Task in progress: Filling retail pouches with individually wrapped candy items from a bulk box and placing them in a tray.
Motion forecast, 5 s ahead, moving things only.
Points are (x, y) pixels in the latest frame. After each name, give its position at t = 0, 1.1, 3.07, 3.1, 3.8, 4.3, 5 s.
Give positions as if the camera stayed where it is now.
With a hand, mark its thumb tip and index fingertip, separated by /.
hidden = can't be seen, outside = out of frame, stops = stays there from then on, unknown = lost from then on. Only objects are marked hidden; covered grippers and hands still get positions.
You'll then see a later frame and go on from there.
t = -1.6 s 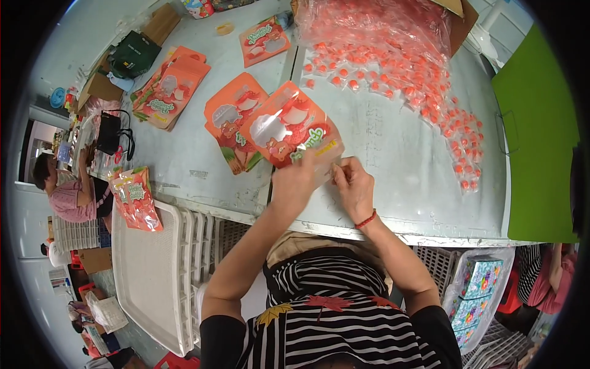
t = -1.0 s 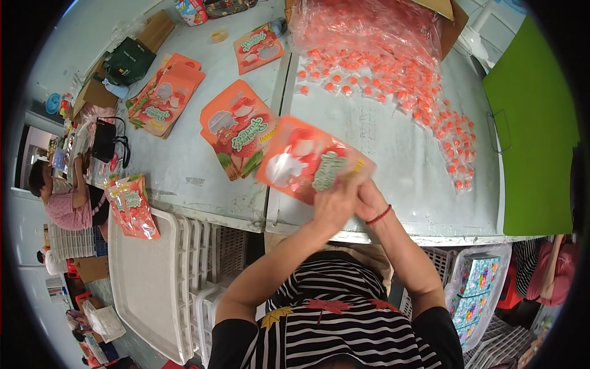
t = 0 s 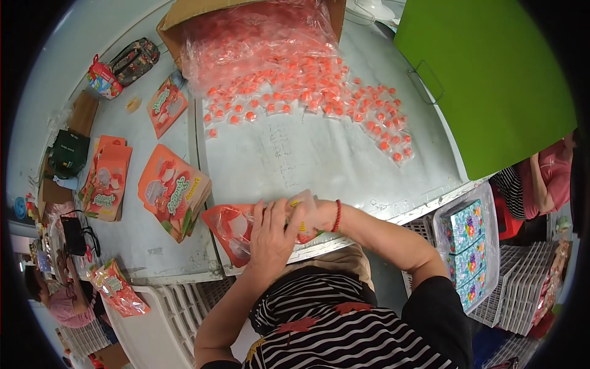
orange printed candy pouch: (258, 227) (216, 273) (210, 268) (210, 269) (208, 261) (211, 263) (214, 265)
bunch of wrapped red candies: hidden (315, 151) (271, 186) (267, 188) (255, 206) stops
bunch of wrapped red candies: hidden hidden hidden hidden (331, 129) (322, 156) (322, 156)
left hand: (287, 224)/(296, 202) (235, 262)/(208, 237) (227, 253)/(198, 232) (226, 254)/(197, 234) (224, 251)/(193, 229) (227, 252)/(196, 230) (227, 254)/(197, 233)
right hand: (284, 226)/(271, 220) (357, 149)/(362, 124) (272, 205)/(263, 184) (266, 208)/(258, 188) (337, 127)/(334, 111) (371, 111)/(352, 108) (346, 142)/(339, 131)

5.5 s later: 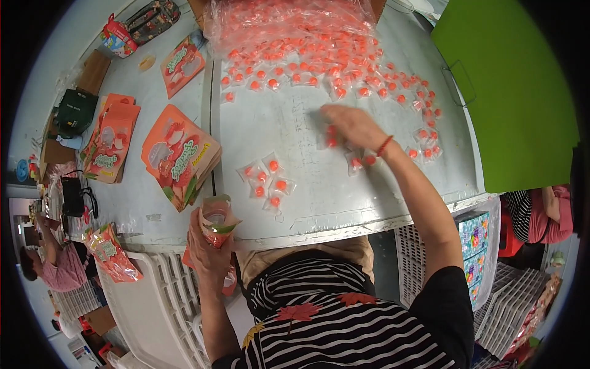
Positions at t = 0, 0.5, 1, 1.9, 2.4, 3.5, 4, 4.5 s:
orange printed candy pouch: (213, 242) (213, 240) (213, 238) (220, 230) (216, 230) (239, 199) (239, 196) (236, 194)
bunch of wrapped red candies: (346, 143) (348, 144) (296, 166) (289, 168) (289, 168) hidden hidden hidden
bunch of wrapped red candies: (425, 146) (425, 146) (425, 146) (425, 146) (425, 146) (234, 184) hidden hidden
right hand: (335, 113)/(328, 107) (372, 160)/(382, 140) (282, 177)/(281, 153) (441, 132)/(438, 123) (431, 145)/(433, 129) (271, 137)/(261, 142) (272, 150)/(274, 147) (258, 166)/(258, 138)

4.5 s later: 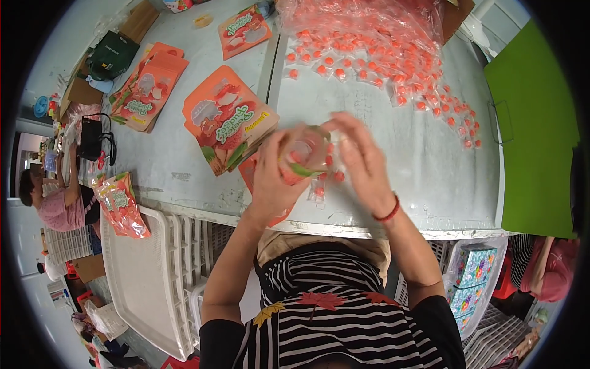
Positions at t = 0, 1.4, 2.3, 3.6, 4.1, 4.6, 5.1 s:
orange printed candy pouch: (288, 171) (280, 170) (279, 173) (228, 181) (295, 155) (299, 156) (305, 141)
left hand: (309, 174)/(285, 132) (314, 176)/(299, 136) (320, 175)/(310, 137) (255, 185)/(199, 165) (324, 179)/(282, 131) (333, 165)/(301, 128) (325, 159)/(270, 117)
right hand: (328, 148)/(330, 121) (333, 107)/(333, 109) (323, 111)/(324, 120) (301, 173)/(304, 143) (354, 125)/(359, 134) (336, 128)/(334, 128) (333, 176)/(329, 161)

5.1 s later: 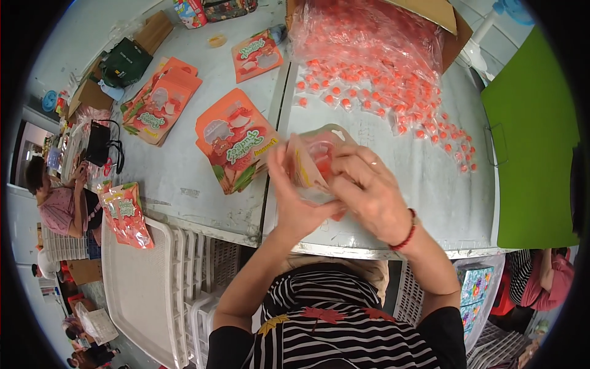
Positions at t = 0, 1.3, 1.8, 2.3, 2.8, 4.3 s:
orange printed candy pouch: (315, 166) (266, 233) (265, 247) (276, 272) (220, 279) (233, 251)
left hand: (332, 183)/(284, 143) (272, 194)/(266, 198) (273, 212)/(275, 203) (290, 221)/(285, 217) (215, 241)/(214, 228) (231, 219)/(216, 192)
right hand: (339, 199)/(337, 186) (327, 182)/(329, 168) (313, 200)/(308, 183) (305, 226)/(321, 208) (294, 231)/(294, 214) (300, 208)/(315, 197)

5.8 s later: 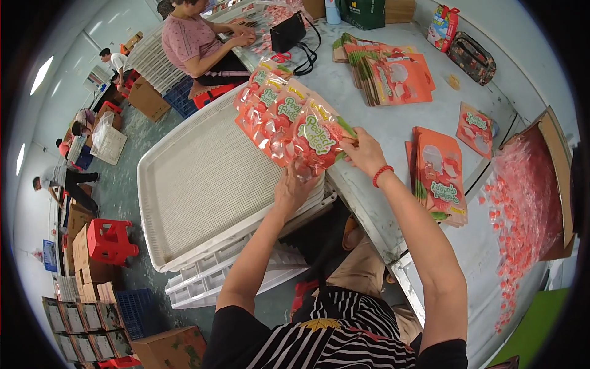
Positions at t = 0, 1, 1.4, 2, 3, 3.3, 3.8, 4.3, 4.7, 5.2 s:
orange printed candy pouch: (315, 138) (325, 152) (319, 148) (316, 144) (326, 151) stops
orange printed candy pouch: (439, 175) (439, 175) (439, 175) (439, 175) (436, 174) (440, 176) (438, 171) (445, 193) (458, 215) (460, 267)
left hand: (316, 178)/(292, 155) (352, 176)/(343, 159) (349, 170)/(334, 136) (327, 171)/(305, 150) (430, 216)/(438, 197) (432, 215)/(437, 203) (434, 208)/(430, 201) (452, 235)/(448, 224) (459, 249)/(467, 245) (453, 299)/(471, 294)
right hand: (340, 144)/(348, 137) (380, 254)/(381, 250) (397, 265)/(397, 259) (399, 264)/(398, 259) (408, 272)/(406, 266) (407, 272)/(405, 267) (407, 271)/(405, 265) (455, 226)/(447, 228) (461, 251)/(465, 254) (468, 284)/(465, 276)

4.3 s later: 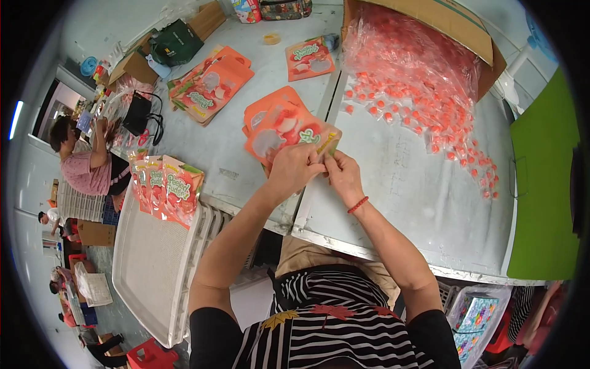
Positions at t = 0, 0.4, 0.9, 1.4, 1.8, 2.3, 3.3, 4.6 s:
orange printed candy pouch: (291, 138) (320, 143) (372, 182) (355, 214) (329, 204) (301, 203) (271, 213) (270, 214)
bunch of wrapped red candies: hidden hidden (359, 99) (359, 99) (359, 99) (355, 93) (361, 167) (361, 167)
left hand: (323, 166)/(308, 161) (345, 170)/(348, 161) (389, 215)/(403, 197) (371, 255)/(396, 204) (360, 213)/(366, 178) (328, 217)/(303, 171) (293, 217)/(259, 180) (286, 216)/(257, 179)
right hand: (326, 155)/(324, 162) (351, 170)/(360, 168) (396, 189)/(384, 185) (375, 206)/(363, 199) (389, 176)/(383, 178) (335, 105)/(341, 93) (408, 135)/(394, 129) (359, 135)/(367, 119)

